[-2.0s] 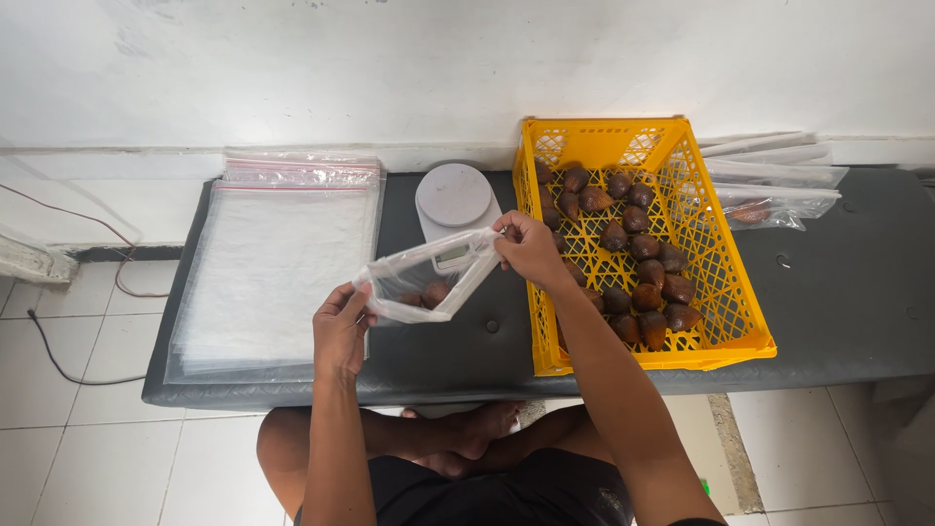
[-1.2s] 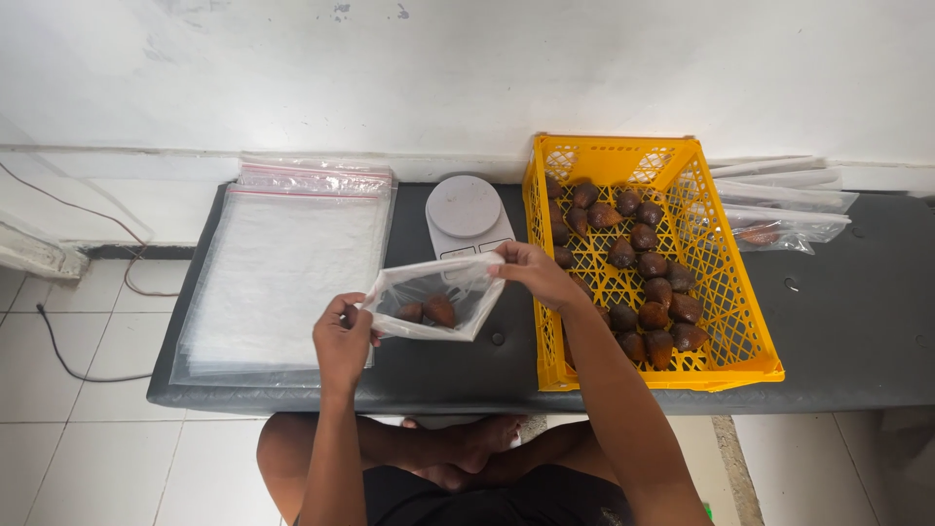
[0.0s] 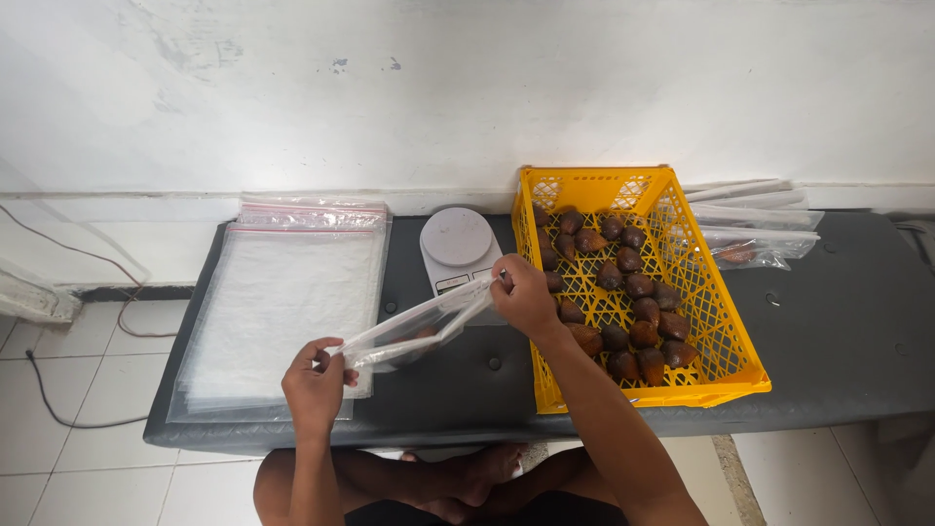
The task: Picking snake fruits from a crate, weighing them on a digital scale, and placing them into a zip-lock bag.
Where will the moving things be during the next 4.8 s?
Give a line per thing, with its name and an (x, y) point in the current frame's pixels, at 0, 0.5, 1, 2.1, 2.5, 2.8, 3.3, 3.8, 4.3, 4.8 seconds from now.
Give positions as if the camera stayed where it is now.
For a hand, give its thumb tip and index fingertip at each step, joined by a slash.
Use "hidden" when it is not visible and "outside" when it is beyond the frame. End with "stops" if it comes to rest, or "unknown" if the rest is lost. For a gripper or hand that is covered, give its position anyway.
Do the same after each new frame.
clear zip-lock bag with two snake fruits: (418, 329) (427, 314) (431, 314) (432, 330) (435, 327) (429, 316) (443, 306) (451, 321) (443, 303) (466, 301)
left hand: (339, 360)/(341, 346) (353, 346)/(349, 337) (359, 350)/(351, 343) (377, 346)/(375, 338) (354, 360)/(364, 342) (345, 345)/(345, 334) (364, 334)/(366, 318) (398, 326)/(390, 312) (349, 317)/(356, 311) (394, 294)/(390, 293)
right hand: (498, 285)/(497, 277) (496, 270)/(496, 251) (511, 274)/(507, 265) (492, 285)/(485, 268) (519, 278)/(506, 264) (520, 274)/(515, 273) (526, 255)/(519, 270) (509, 281)/(512, 275) (538, 275)/(528, 269) (564, 272)/(555, 261)

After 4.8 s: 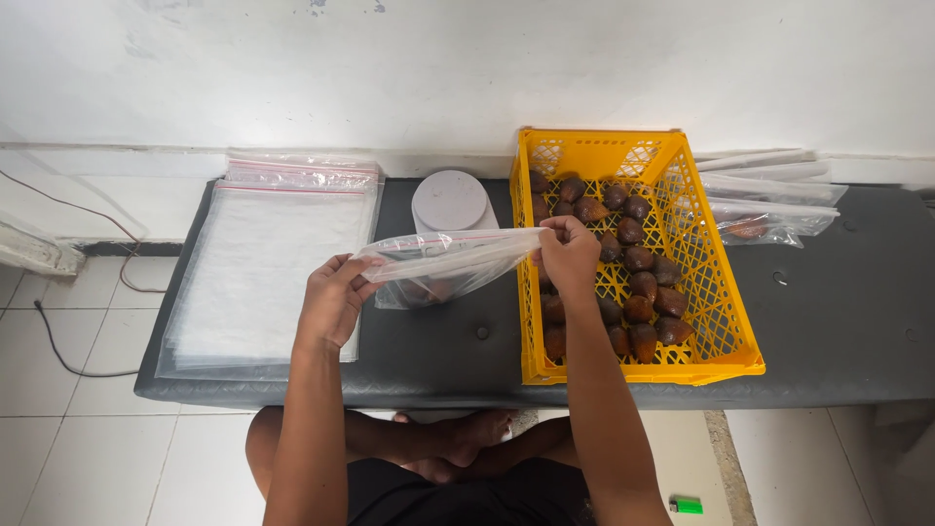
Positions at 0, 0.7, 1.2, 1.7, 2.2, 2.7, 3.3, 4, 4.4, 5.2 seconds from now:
left hand: (367, 258)/(365, 256) (352, 258)/(357, 254) (355, 251)/(358, 245) (332, 270)/(338, 258) (336, 255)/(345, 255) (350, 259)/(352, 250) (325, 245)/(329, 234) (356, 248)/(359, 239) (332, 244)/(344, 231) (359, 255)/(362, 247)
right hand: (550, 240)/(541, 228) (536, 240)/(531, 227) (557, 213)/(530, 223) (547, 256)/(540, 244) (557, 241)/(534, 250) (566, 244)/(544, 244) (561, 246)/(551, 230) (566, 241)/(549, 238) (568, 237)/(563, 226) (568, 241)/(571, 232)

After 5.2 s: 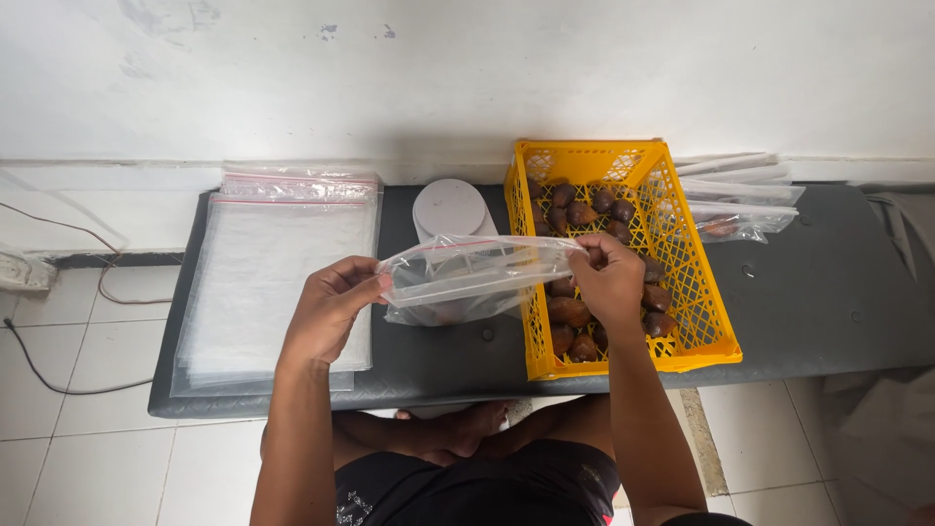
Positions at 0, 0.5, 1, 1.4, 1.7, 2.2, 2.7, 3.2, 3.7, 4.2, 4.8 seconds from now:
clear zip-lock bag with two snake fruits: (469, 279) (462, 277) (457, 281) (463, 276) (469, 287) (467, 281) (466, 274) (463, 271) (442, 256) (437, 270) (425, 278)
left hand: (389, 280)/(388, 270) (352, 266)/(359, 254) (357, 256)/(350, 240) (350, 254)/(386, 245) (384, 275)/(404, 261) (391, 278)/(392, 262) (337, 247)/(349, 239) (352, 239)/(350, 232) (301, 239)/(300, 276) (293, 266)/(327, 246) (273, 294)/(268, 287)
right hand: (574, 255)/(576, 247) (565, 259)/(558, 241) (570, 277)/(558, 254) (567, 280)/(550, 264) (563, 273)/(548, 271) (566, 269)/(564, 255) (595, 248)/(579, 237) (578, 236)/(569, 229) (591, 202)/(574, 204) (582, 211)/(546, 203) (595, 207)/(592, 177)

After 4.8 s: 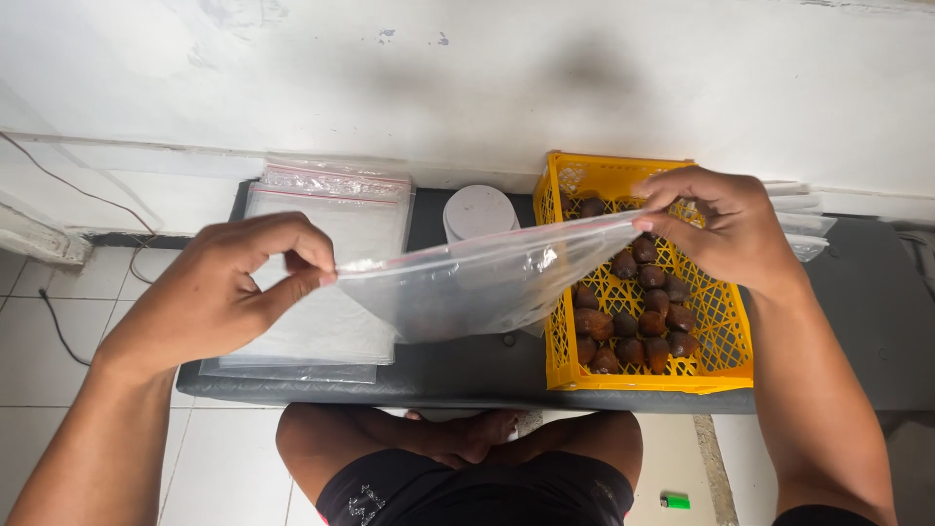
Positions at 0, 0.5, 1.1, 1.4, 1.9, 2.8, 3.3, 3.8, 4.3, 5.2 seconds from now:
clear zip-lock bag with two snake fruits: (472, 281) (363, 201) (354, 298) (357, 305) (362, 301) (358, 296) (359, 300) (361, 299) (359, 298) (375, 295)
left hand: (327, 284)/(325, 277) (206, 133)/(223, 135) (293, 382)/(304, 364) (336, 275)/(314, 249) (354, 275)/(328, 248) (346, 273)/(317, 242) (336, 266)/(315, 244) (351, 270)/(314, 247) (351, 266)/(316, 244) (384, 285)/(357, 265)
right hand: (641, 224)/(642, 194) (493, 110)/(491, 112) (468, 328)/(462, 331) (370, 288)/(359, 254) (344, 266)/(310, 238) (332, 257)/(331, 222) (333, 259)/(343, 222) (311, 260)/(293, 243) (322, 246)/(312, 217) (387, 305)/(391, 274)

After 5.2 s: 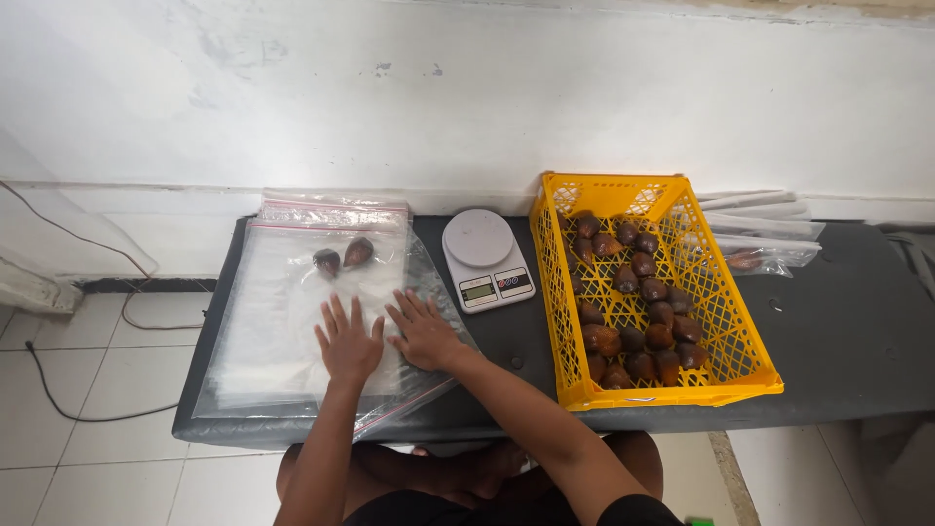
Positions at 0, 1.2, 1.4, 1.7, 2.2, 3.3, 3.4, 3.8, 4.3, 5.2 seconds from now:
left hand: (381, 316)/(354, 299) (434, 388)/(422, 351) (474, 368)/(475, 343) (469, 365)/(472, 336) (476, 365)/(472, 334) (473, 366)/(475, 338) (475, 364)/(475, 337) (480, 368)/(480, 341) (467, 353)/(464, 331) (354, 420)/(357, 415)
right hand: (385, 335)/(388, 306) (479, 387)/(473, 374) (470, 390)/(473, 382) (478, 391)/(476, 380) (483, 378)/(485, 360) (488, 369)/(487, 361) (487, 370)/(485, 361) (490, 370)/(484, 368) (492, 372)/(482, 364) (485, 364)/(487, 367)

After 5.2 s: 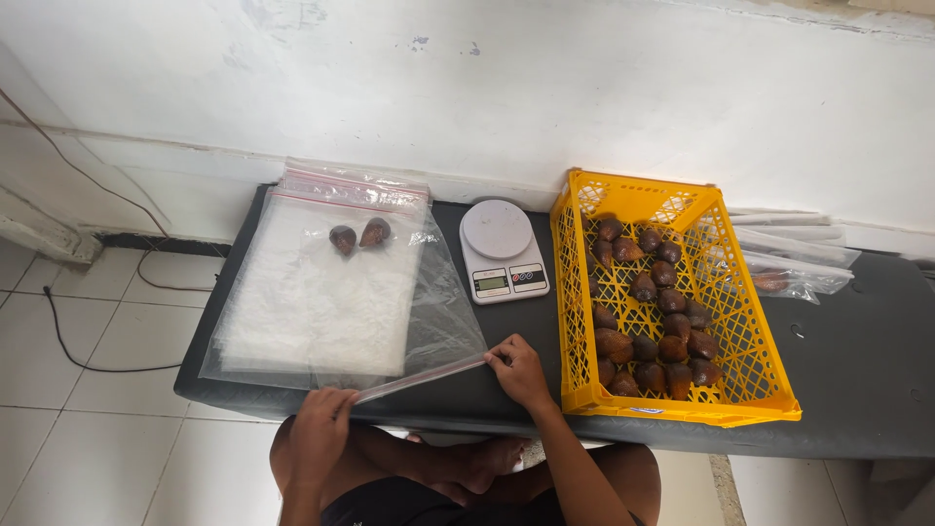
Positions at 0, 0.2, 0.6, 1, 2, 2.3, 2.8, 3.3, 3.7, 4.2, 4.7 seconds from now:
left hand: (353, 400)/(355, 396) (336, 399)/(338, 403) (326, 393)/(325, 409) (353, 390)/(340, 382) (387, 411)/(395, 388) (370, 409)/(376, 391) (358, 395)/(360, 391) (342, 404)/(343, 384) (351, 409)/(352, 386) (342, 383)/(344, 378) (356, 394)/(362, 365)
right hand: (489, 357)/(491, 360) (487, 355)/(492, 361) (487, 353)/(493, 358) (483, 354)/(484, 335) (464, 384)/(450, 369) (466, 382)/(452, 368) (460, 368)/(455, 365) (460, 356)/(459, 357) (469, 367)/(459, 352) (471, 347)/(463, 346) (467, 358)/(452, 340)

